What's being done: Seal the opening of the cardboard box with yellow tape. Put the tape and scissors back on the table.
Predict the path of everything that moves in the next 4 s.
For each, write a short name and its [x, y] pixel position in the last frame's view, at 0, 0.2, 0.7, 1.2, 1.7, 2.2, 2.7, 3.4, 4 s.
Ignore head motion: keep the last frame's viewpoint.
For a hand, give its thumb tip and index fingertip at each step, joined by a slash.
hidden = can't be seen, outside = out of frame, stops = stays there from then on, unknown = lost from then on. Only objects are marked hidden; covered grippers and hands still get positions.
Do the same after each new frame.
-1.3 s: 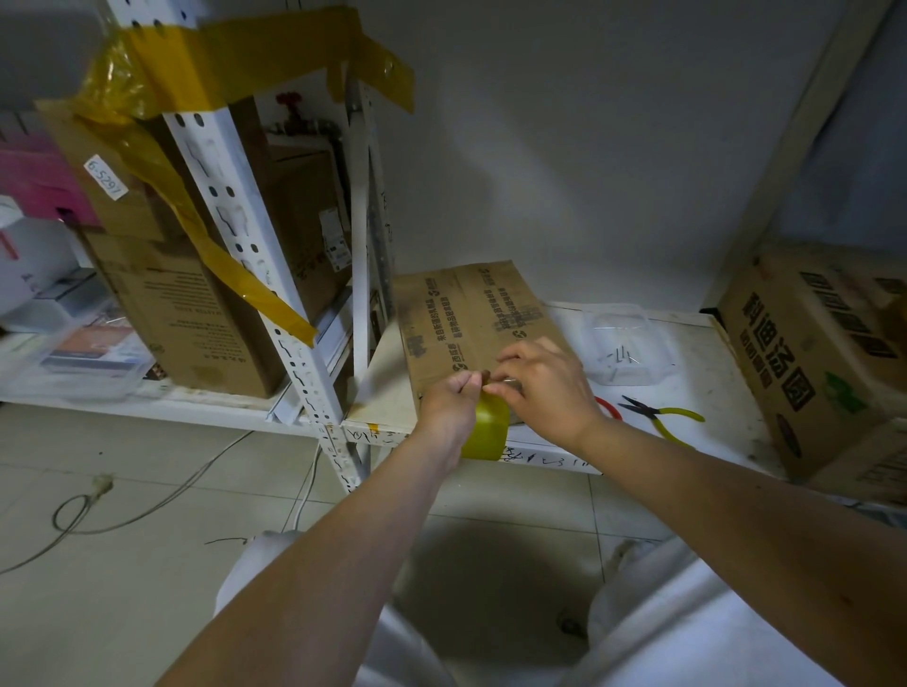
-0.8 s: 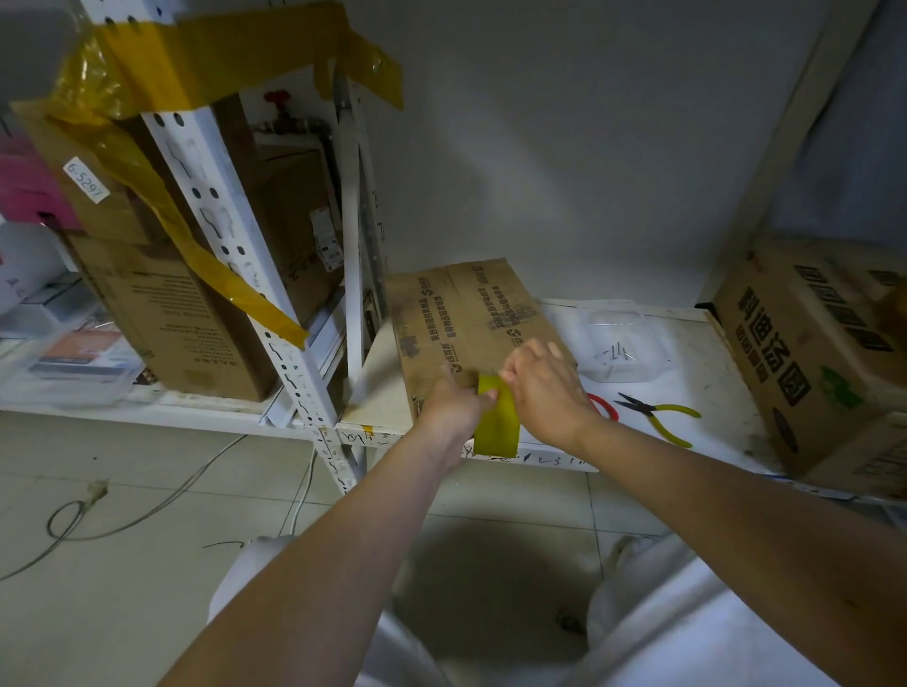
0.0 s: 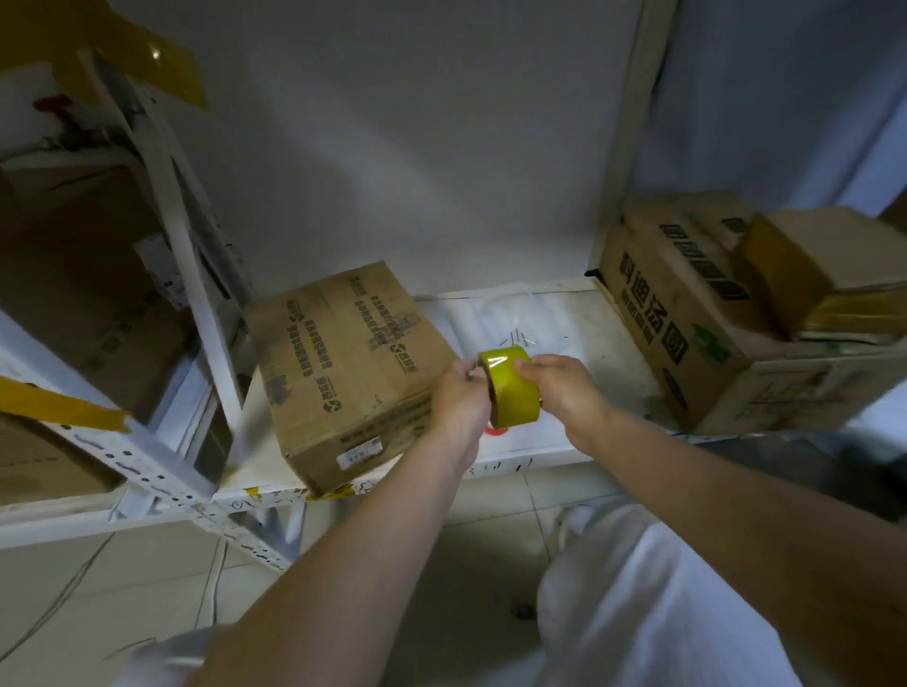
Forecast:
yellow tape roll: [509, 387] [567, 376] [596, 360] [590, 366] [598, 371] [605, 350] [582, 312] [567, 317] [567, 317]
red-handled scissors: [495, 429] [495, 429] [489, 388] [485, 392] [501, 404] [539, 314] [539, 282] [588, 296] [595, 349]
left hand: [480, 377]/[488, 366] [476, 397]/[491, 396] [502, 429]/[504, 399] [497, 430]/[498, 413] [505, 459]/[508, 417] [547, 344]/[542, 325] [539, 318]/[540, 301] [597, 324]/[597, 318] [496, 345]/[482, 330]
right hand: [513, 363]/[515, 373] [569, 353]/[568, 356] [599, 338]/[597, 351] [594, 341]/[594, 350] [603, 347]/[602, 357] [611, 336]/[614, 351] [596, 331]/[585, 326] [591, 301]/[587, 304] [606, 343]/[601, 342]

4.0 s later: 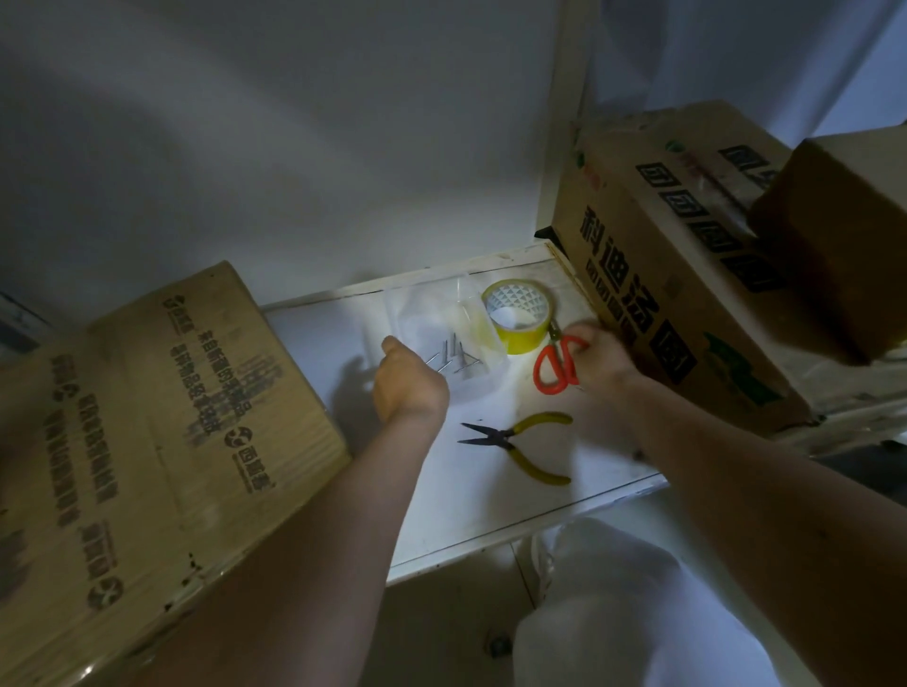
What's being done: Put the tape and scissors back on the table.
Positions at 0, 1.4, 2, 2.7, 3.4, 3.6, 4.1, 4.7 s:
small cardboard box with white labels: [163, 467] [163, 467] [186, 456] [100, 470] [50, 484] outside [49, 473] [215, 425]
yellow-handled pliers: [512, 441] [479, 418] [500, 442] stops
clear plastic tray with nails: [442, 340] [417, 352] [411, 368] stops
left hand: [416, 377]/[395, 352] [415, 418]/[415, 377] [87, 547]/[10, 531] outside outside outside outside [26, 530]/[37, 500]
right hand: [572, 347]/[564, 342] [500, 424]/[487, 402] [350, 460]/[363, 476] [176, 467]/[222, 489] outside outside [176, 517]/[228, 522] [307, 479]/[323, 463]

